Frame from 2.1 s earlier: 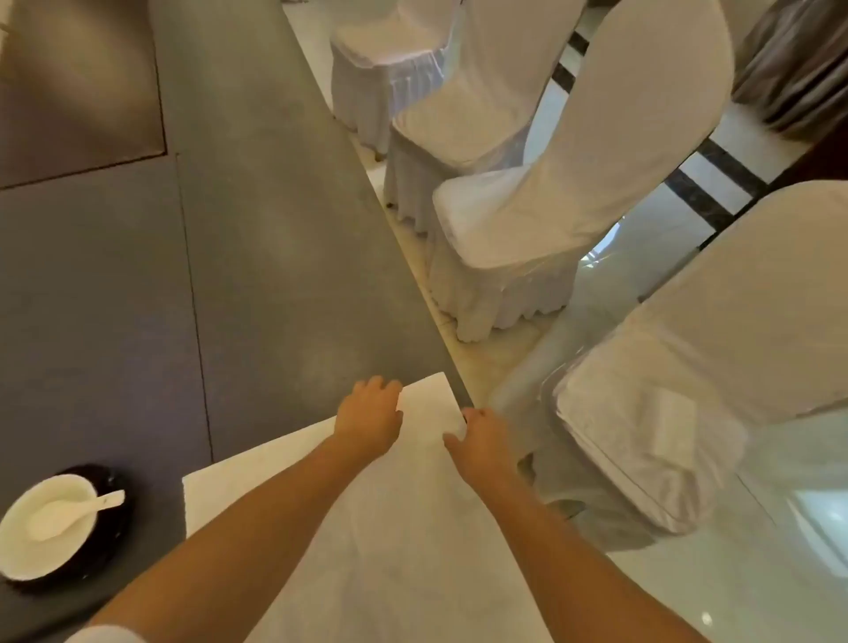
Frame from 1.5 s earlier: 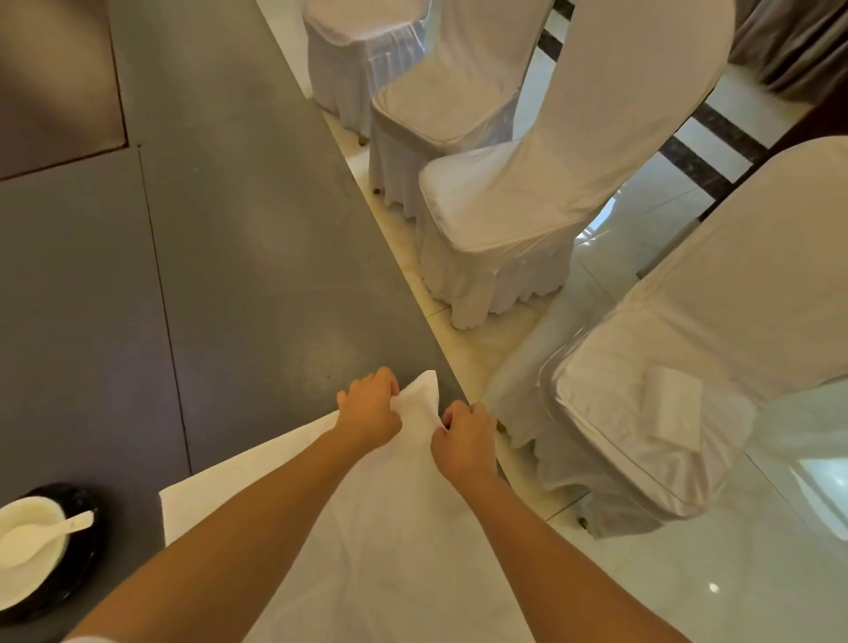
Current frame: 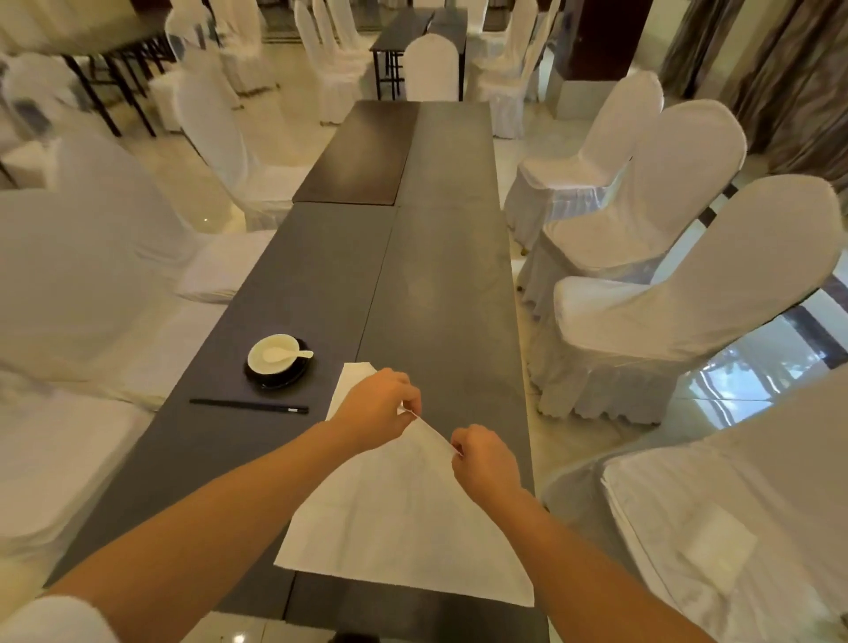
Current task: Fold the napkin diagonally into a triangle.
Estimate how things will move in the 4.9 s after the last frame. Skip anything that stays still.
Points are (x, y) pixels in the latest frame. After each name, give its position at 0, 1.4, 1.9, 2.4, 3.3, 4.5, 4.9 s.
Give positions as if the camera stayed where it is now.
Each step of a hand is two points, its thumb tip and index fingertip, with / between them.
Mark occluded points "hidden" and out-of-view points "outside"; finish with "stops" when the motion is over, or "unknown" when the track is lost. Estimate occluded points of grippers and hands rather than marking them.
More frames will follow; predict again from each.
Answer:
white cloth napkin: (398, 504) (365, 508) (369, 504) (366, 506) (370, 518) stops
left hand: (416, 409)/(419, 412) (275, 533)/(284, 540) (274, 544)/(274, 548) (278, 547)/(281, 544) (279, 581)/(284, 568) (286, 555)/(280, 573) (285, 552)/(276, 574)
right hand: (462, 447)/(456, 456) (499, 579)/(496, 567) (517, 611)/(512, 609) (500, 601)/(504, 605) (509, 637)/(509, 618) (510, 617)/(507, 636) (516, 606)/(522, 589)

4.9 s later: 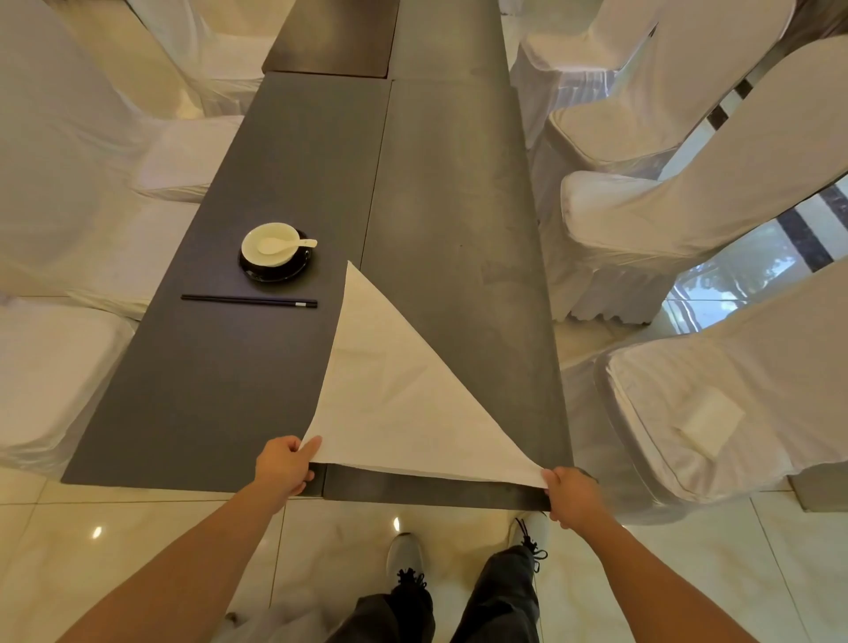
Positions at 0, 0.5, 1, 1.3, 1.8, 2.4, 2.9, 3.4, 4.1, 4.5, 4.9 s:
white cloth napkin: (398, 404) (396, 403) (400, 407) (412, 401) (413, 388) (430, 389) (414, 373) (408, 373) (394, 353) stops
left hand: (316, 437)/(310, 457) (313, 422)/(307, 457) (329, 435)/(321, 453) (344, 422)/(347, 431) (450, 458)/(448, 421) (524, 471)/(534, 430) (488, 414)/(501, 380) (448, 364)/(457, 333) (400, 301)/(405, 273) (390, 280)/(392, 255) (366, 265)/(371, 240)
right hand: (550, 473)/(553, 459) (554, 478)/(554, 460) (549, 482)/(549, 475) (564, 476)/(562, 484) (549, 471)/(545, 481) (564, 488)/(557, 493) (520, 415)/(524, 395) (448, 378)/(462, 344) (413, 339)/(426, 308) (425, 349)/(450, 315) (423, 350)/(450, 316)

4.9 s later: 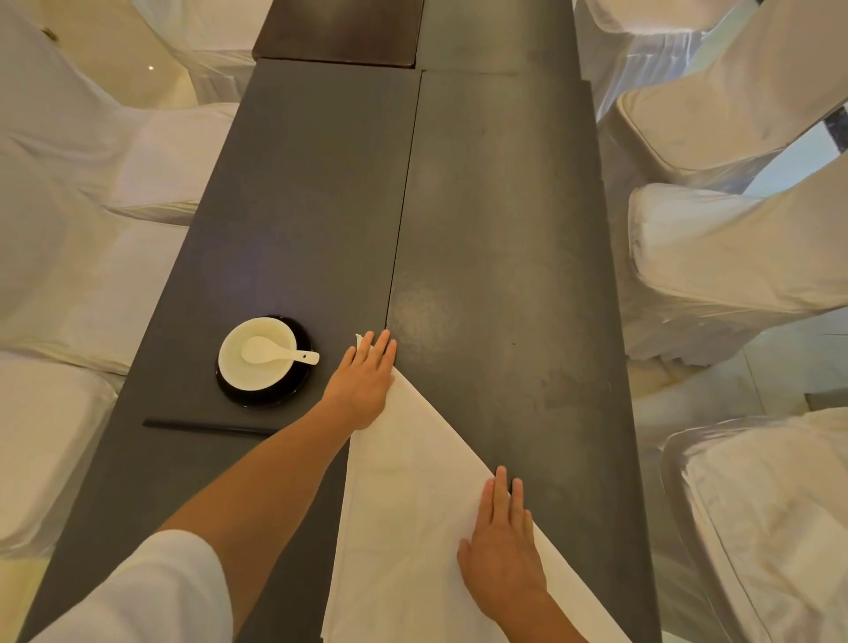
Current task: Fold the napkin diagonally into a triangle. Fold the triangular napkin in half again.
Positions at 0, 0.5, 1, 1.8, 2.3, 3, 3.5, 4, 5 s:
white cloth napkin: (427, 530) (430, 537) (439, 556) outside outside outside (507, 616) (501, 609) (498, 610)
left hand: (386, 377)/(393, 338) (365, 372)/(373, 356) (382, 385)/(386, 381) (482, 595)/(478, 577) outside outside/(524, 609) outside/(505, 593) outside/(505, 594) outside
right hand: (464, 529)/(502, 477) (468, 528)/(502, 477) (495, 545)/(505, 487) (511, 604)/(487, 627) outside outside outside outside outside

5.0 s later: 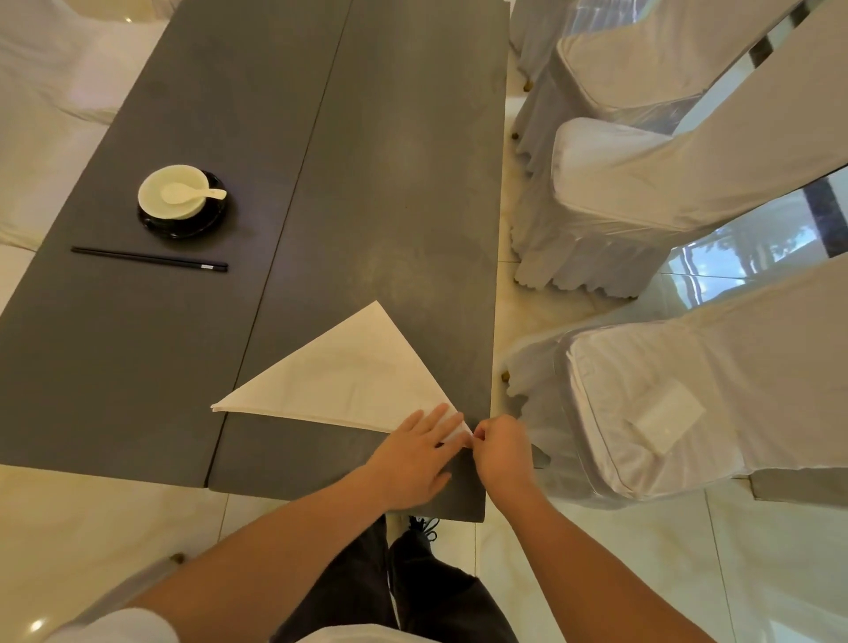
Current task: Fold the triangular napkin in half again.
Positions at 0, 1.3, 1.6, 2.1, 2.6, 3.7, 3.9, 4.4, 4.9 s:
white cloth napkin: (358, 384) (359, 385) (360, 386) (363, 399) (356, 380) (347, 371) stops
left hand: (450, 472)/(464, 428) (391, 332)/(371, 300) (392, 336)/(369, 300) (379, 346)/(346, 313) (371, 334)/(357, 303) (302, 378)/(245, 358) (284, 388)/(237, 366) (276, 423)/(245, 387) (271, 413)/(240, 385)
right hand: (472, 432)/(470, 442) (467, 433)/(474, 432) (423, 348)/(424, 339) (386, 342)/(369, 295) (370, 329)/(360, 296) (374, 334)/(363, 293) (371, 333)/(363, 292) (246, 418)/(246, 373) (341, 455)/(369, 405)

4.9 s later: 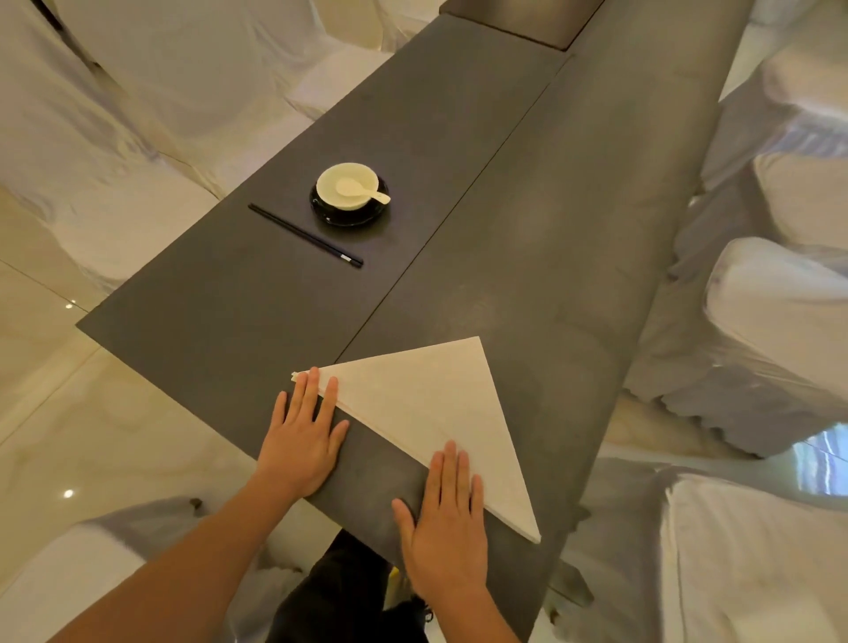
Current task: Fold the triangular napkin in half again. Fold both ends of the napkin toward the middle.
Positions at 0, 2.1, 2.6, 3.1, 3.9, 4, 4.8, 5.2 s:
white cloth napkin: (437, 414) (396, 392) (383, 394) (387, 392) (399, 400) (397, 398) (394, 399) (387, 399)
left hand: (346, 418)/(329, 377) (416, 495)/(412, 451) unknown
right hand: (396, 496)/(441, 455) (364, 377)/(362, 389) (312, 390)/(323, 394) (385, 417)/(385, 405) (409, 456)/(427, 440) (410, 453)/(424, 434) (422, 446)/(425, 455) (426, 450)/(426, 456)

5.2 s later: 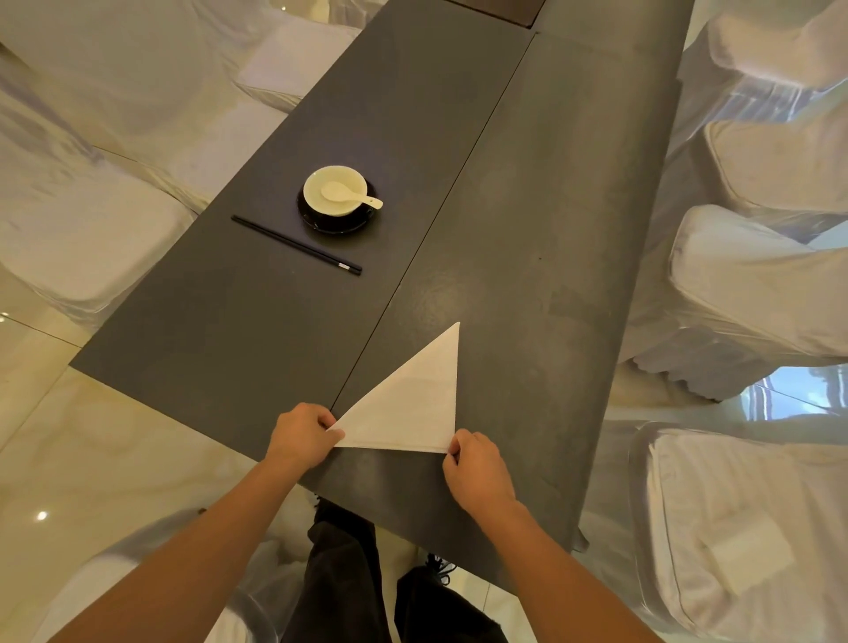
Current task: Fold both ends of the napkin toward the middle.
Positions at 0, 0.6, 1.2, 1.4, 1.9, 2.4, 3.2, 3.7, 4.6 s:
left hand: (340, 429)/(341, 433) (337, 426)/(334, 429) (397, 455)/(392, 411) (401, 463)/(393, 416) (402, 464)/(393, 414) (404, 467)/(415, 428) (401, 446)/(400, 433) (414, 447)/(457, 417) (391, 413)/(402, 370)
right hand: (452, 448)/(453, 453) (409, 458)/(410, 434) (392, 440)/(384, 400) (377, 442)/(372, 401) (432, 355)/(441, 317) (432, 479)/(443, 437) (412, 458)/(452, 429) (404, 466)/(444, 434) (410, 459)/(428, 442)

